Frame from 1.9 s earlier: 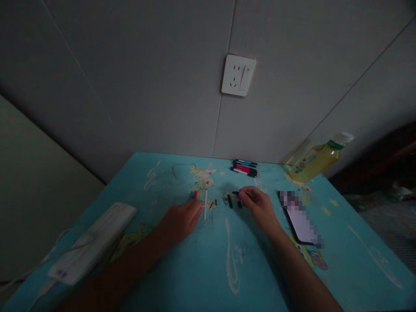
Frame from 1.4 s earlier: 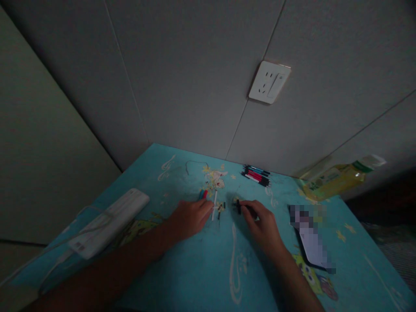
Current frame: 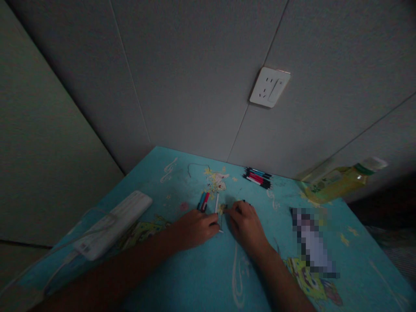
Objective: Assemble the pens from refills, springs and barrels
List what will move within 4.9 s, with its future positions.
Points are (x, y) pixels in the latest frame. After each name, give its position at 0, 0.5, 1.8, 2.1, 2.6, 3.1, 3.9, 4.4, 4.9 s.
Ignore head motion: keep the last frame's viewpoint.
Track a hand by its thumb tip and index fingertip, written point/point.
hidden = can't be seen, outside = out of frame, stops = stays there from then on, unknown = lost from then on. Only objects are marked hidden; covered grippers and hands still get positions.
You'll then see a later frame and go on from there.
white pen refill: hidden hidden hidden hidden (222, 215) (228, 209) (220, 211) (220, 204) (220, 204)
small pen tip cone: (220, 231) (222, 242) (220, 233) (220, 226) hidden hidden hidden hidden hidden
left hand: (213, 230)/(211, 230) (215, 236)/(211, 239) (214, 231)/(211, 232) (215, 227)/(212, 226) (216, 219)/(218, 216) (215, 217)/(219, 210) (217, 229)/(220, 221) (216, 222)/(220, 219) (216, 236)/(226, 229)
right hand: (231, 217)/(224, 212) (221, 219)/(219, 215) (236, 216)/(236, 213) (233, 213)/(234, 213) (223, 219)/(220, 221) (244, 206)/(241, 209) (231, 211)/(230, 214) (219, 225)/(219, 221) (214, 238)/(213, 224)

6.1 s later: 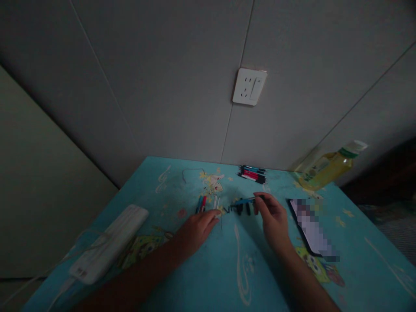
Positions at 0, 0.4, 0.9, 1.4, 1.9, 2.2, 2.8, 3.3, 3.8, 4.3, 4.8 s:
blue pen barrel: (246, 200) (251, 197) (245, 194) (208, 218) (207, 206) stops
left hand: (217, 222)/(221, 214) (220, 228)/(219, 219) (224, 237)/(218, 226) (227, 276)/(219, 255) (223, 239)/(222, 229) (218, 227)/(220, 219) (212, 217)/(217, 206) (209, 215)/(211, 212) (207, 213)/(210, 211) stops
right hand: (257, 199)/(254, 195) (259, 197)/(257, 192) (253, 200)/(251, 193) (212, 223)/(207, 212) (224, 222)/(216, 216) (223, 223)/(218, 222) (230, 209)/(229, 211) (217, 179)/(216, 181) (207, 181)/(206, 181) (225, 178)/(223, 177) (206, 181)/(205, 178)

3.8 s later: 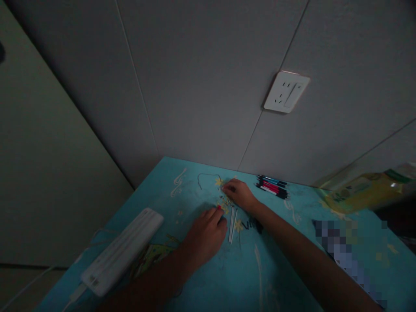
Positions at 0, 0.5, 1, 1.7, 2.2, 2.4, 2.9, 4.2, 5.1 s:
black and white pen: (270, 192) (270, 192) (270, 192) (270, 192) (264, 189) (264, 188) (256, 213) (240, 242) (241, 241)
left hand: (225, 227)/(227, 225) (226, 228)/(226, 227) (226, 227)/(227, 225) (224, 224)/(224, 224) (223, 225)/(227, 225) (225, 227)/(227, 227) (229, 226)/(233, 208) (237, 246)/(231, 245) (236, 244)/(233, 240)
right hand: (224, 189)/(223, 189) (243, 188)/(240, 187) (223, 190)/(221, 186) (208, 178)/(209, 183) (264, 189)/(262, 188) (269, 191)/(269, 190) (261, 216)/(256, 216) (247, 246)/(244, 249) (252, 242)/(246, 245)

